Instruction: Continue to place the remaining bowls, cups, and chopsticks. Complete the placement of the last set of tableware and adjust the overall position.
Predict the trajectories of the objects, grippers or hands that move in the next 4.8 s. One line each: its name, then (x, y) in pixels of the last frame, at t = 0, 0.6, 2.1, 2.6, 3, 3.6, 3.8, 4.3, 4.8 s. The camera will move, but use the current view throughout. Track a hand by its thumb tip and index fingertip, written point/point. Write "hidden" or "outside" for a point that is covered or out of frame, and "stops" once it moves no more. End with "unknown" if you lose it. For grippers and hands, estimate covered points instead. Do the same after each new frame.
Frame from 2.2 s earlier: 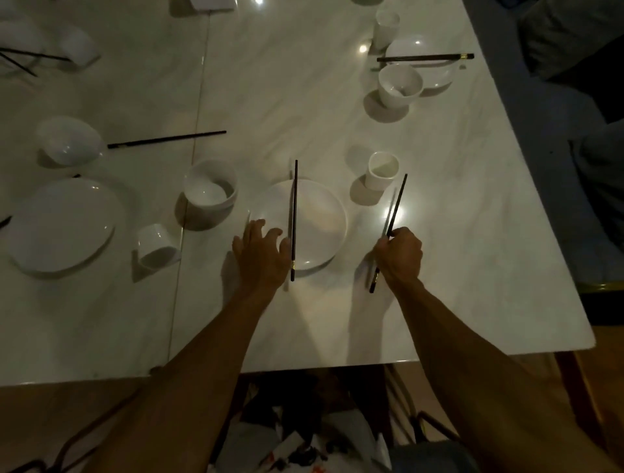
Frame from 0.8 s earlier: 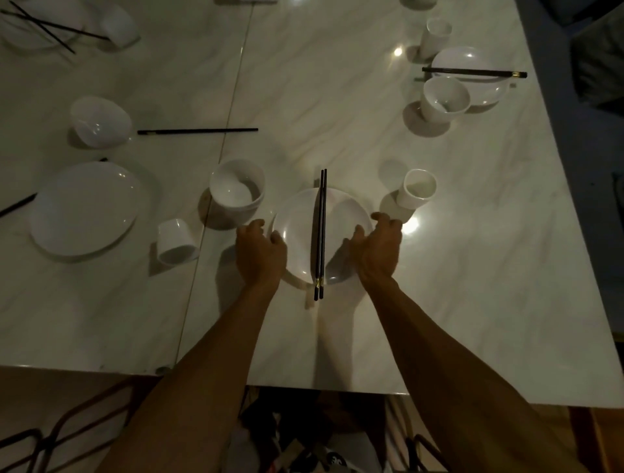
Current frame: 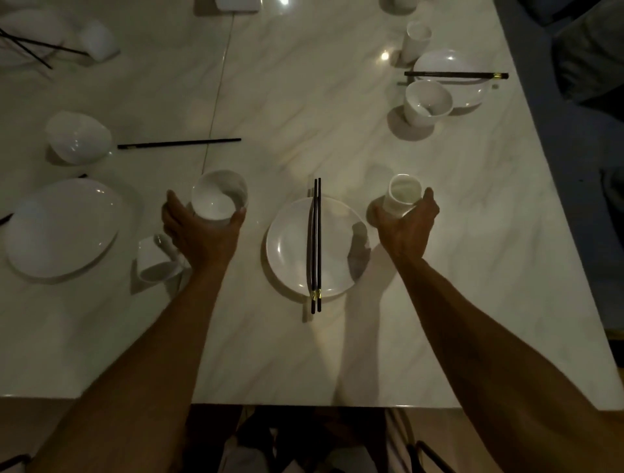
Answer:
white bowl: (218, 197) (252, 191) (259, 191) stops
small white cup: (403, 194) (376, 191) (364, 191) stops
small white cup: (158, 258) (158, 258) (158, 258) (158, 258) (158, 258) (158, 258) (158, 258) (156, 260) (168, 226)
left hand: (243, 211)/(173, 196) (270, 199)/(217, 176) (310, 243)/(309, 241) (313, 244)/(314, 243) (314, 240)/(315, 245) (138, 237)/(143, 236) (78, 254)/(81, 248) (34, 264)/(30, 252) (98, 264)/(94, 235)
right hand: (372, 203)/(423, 192) (352, 198)/(384, 181) (322, 243)/(321, 247) (321, 248)/(319, 244) (325, 243)/(331, 236) (218, 227)/(224, 221) (153, 239)/(163, 235) (100, 284)/(159, 251) (129, 240)/(160, 210)

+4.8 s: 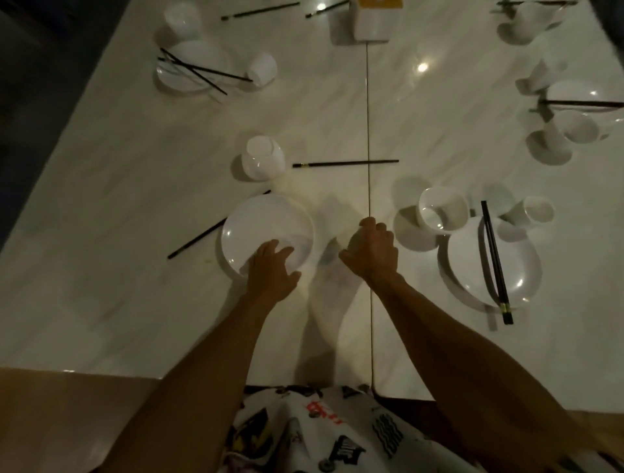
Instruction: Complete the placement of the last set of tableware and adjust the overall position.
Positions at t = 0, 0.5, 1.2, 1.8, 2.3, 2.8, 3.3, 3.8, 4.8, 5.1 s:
white plate: (267, 235) (270, 239) (283, 274) (279, 275) (270, 269) stops
small white cup: (359, 240) (348, 223) (338, 238) (338, 241) (338, 241) (332, 237) (327, 236) stops
white bowl: (262, 158) (262, 158) (262, 158) (262, 158) (262, 158) (262, 158) (262, 158) (268, 156) (172, 235) (183, 251)
left hand: (300, 272)/(289, 246) (256, 248)/(227, 220) (260, 283)/(246, 246) (246, 261)/(228, 241) (217, 236)/(212, 223) (234, 251)/(227, 252) (225, 221)/(221, 220) (282, 180)/(265, 135) (160, 211)/(168, 215) (172, 252)/(179, 247)
right hand: (339, 252)/(361, 226) (328, 247)/(359, 202) (313, 242)/(341, 227) (315, 280)/(352, 265) (300, 282)/(337, 265) (306, 239)/(335, 230) (309, 211)/(360, 205) (284, 201)/(302, 182) (154, 268)/(187, 210) (169, 285)/(199, 225)

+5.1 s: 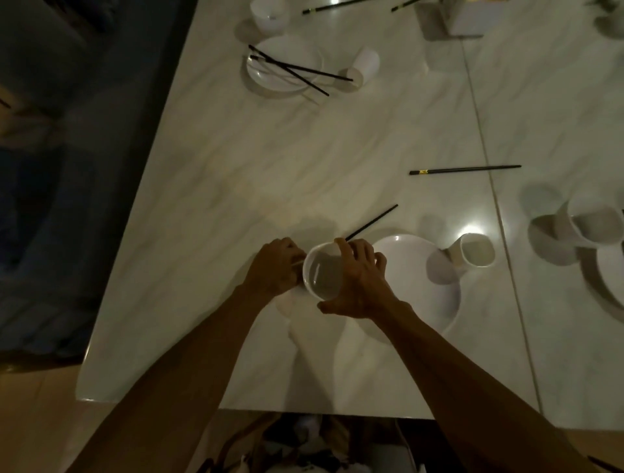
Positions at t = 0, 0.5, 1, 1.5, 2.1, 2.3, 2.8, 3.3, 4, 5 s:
white bowl: (328, 271) (319, 262) (334, 245) (341, 245) stops
black chopstick: (349, 237) (306, 224) (303, 212) (393, 169) (427, 178) (419, 188) (411, 215) (403, 278) (400, 284) (406, 276)
black chopstick: (465, 170) (465, 170) (465, 170) (465, 170) (465, 170) (465, 169) (439, 174) (408, 282) (406, 285) (410, 275)
left hand: (299, 270)/(301, 264) (285, 253)/(279, 251) (293, 247)/(286, 247) (368, 221)/(372, 219) (440, 208)/(443, 211) (431, 216)/(434, 220) (424, 245)/(416, 238) (413, 312)/(410, 309) (405, 315)/(407, 303) (391, 294)/(378, 278)
right hand: (315, 308)/(336, 240) (304, 297)/(333, 229) (318, 277)/(350, 212) (411, 184)/(399, 193) (453, 165)/(445, 181) (442, 163)/(442, 174) (437, 187)/(440, 199) (410, 296)/(411, 307) (406, 303)/(406, 296) (424, 271)/(422, 268)

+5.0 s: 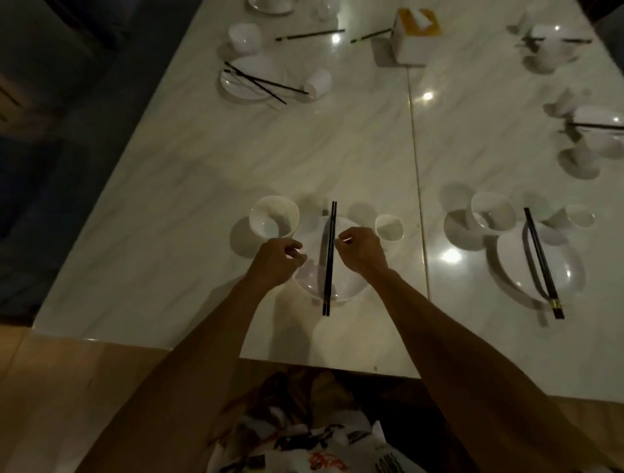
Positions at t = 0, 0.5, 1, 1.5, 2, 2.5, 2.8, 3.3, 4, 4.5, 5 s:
white bowl: (245, 38) (245, 38) (245, 38) (245, 38) (245, 38) (245, 38) (245, 38) (245, 38) (248, 37) (264, 32) (261, 28)
black chopstick: (266, 82) (266, 82) (266, 82) (266, 82) (266, 82) (266, 82) (266, 82) (266, 82) (261, 72) (249, 48) (243, 28)
black chopstick: (255, 83) (255, 83) (255, 83) (255, 83) (255, 83) (255, 83) (255, 83) (255, 83) (258, 91) (250, 82) (249, 68)
left hand: (306, 256)/(300, 245) (141, 227)/(133, 210) outside (21, 143)/(7, 111) (141, 93)/(143, 61) (179, 74)/(191, 53) (192, 60)/(206, 41) (241, 57)/(254, 52) (234, 53)/(267, 51) (252, 51)/(287, 44) (250, 58)/(262, 63)
right hand: (336, 240)/(339, 240) (205, 209)/(219, 181) (121, 226)/(139, 186) (105, 155)/(132, 127) (165, 108)/(199, 84) (190, 108)/(225, 100) (205, 102)/(240, 104) (249, 76)/(259, 90) (256, 82)/(256, 92) (247, 75)/(243, 82) (251, 68)/(251, 78)

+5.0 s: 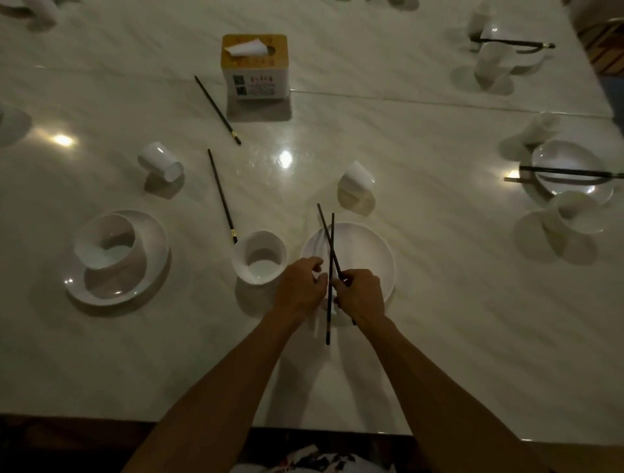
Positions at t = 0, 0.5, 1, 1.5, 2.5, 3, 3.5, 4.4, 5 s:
white plate: (349, 265) (349, 265) (347, 269) (331, 279) (327, 284) stops
white bowl: (259, 257) (259, 257) (259, 257) (259, 257) (259, 257) (260, 254) (273, 231) stops
small white cup: (357, 180) (357, 180) (357, 180) (357, 180) (357, 180) (357, 180) (357, 180) (374, 226) (374, 232)
black chopstick: (336, 263) (349, 272) (348, 285) (348, 285) (333, 289) stops
left hand: (325, 273)/(321, 258) (338, 272)/(339, 277) (345, 274)/(337, 270) (329, 288)/(324, 280) (328, 289)/(327, 282) (287, 275)/(242, 228) (285, 263)/(270, 204) (295, 257)/(279, 201) (288, 254)/(260, 210)
right hand: (333, 275)/(337, 279) (348, 287)/(352, 279) (378, 278)/(391, 261) (364, 296)/(374, 274) (335, 292)/(329, 283) (339, 268)/(346, 253) (351, 251)/(361, 235) (352, 231)/(385, 208) (355, 241)/(392, 217)

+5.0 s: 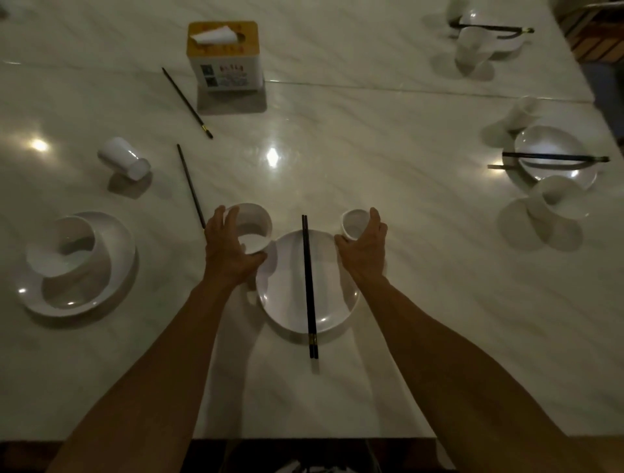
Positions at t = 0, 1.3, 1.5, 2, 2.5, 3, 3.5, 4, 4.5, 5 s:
white plate: (77, 265) (77, 265) (77, 265) (103, 269) (94, 265) (84, 267) (69, 273) (48, 270) stops
white bowl: (63, 248) (63, 248) (63, 248) (70, 248) (16, 212) (18, 217) (37, 214) (31, 210) (30, 212) (24, 212)
black chopstick: (192, 191) (192, 191) (192, 191) (192, 191) (192, 191) (192, 191) (192, 191) (190, 191) (122, 256) (83, 272)
left hand: (265, 252)/(233, 207) (194, 283)/(144, 232) (142, 277)/(87, 229) (63, 291)/(37, 219) (29, 238)/outside (42, 228)/outside (55, 233)/(15, 208) (55, 225)/(6, 186) (55, 234)/(10, 198) (76, 262)/(80, 262)
right hand: (335, 235)/(373, 209) (231, 272)/(249, 220) (195, 261)/(206, 214) (89, 266)/(125, 242) (130, 255)/(134, 244) (137, 270)/(139, 260) (135, 288)/(150, 279) (180, 210)/(196, 203) (111, 274)/(118, 271) (61, 287)/(78, 288)

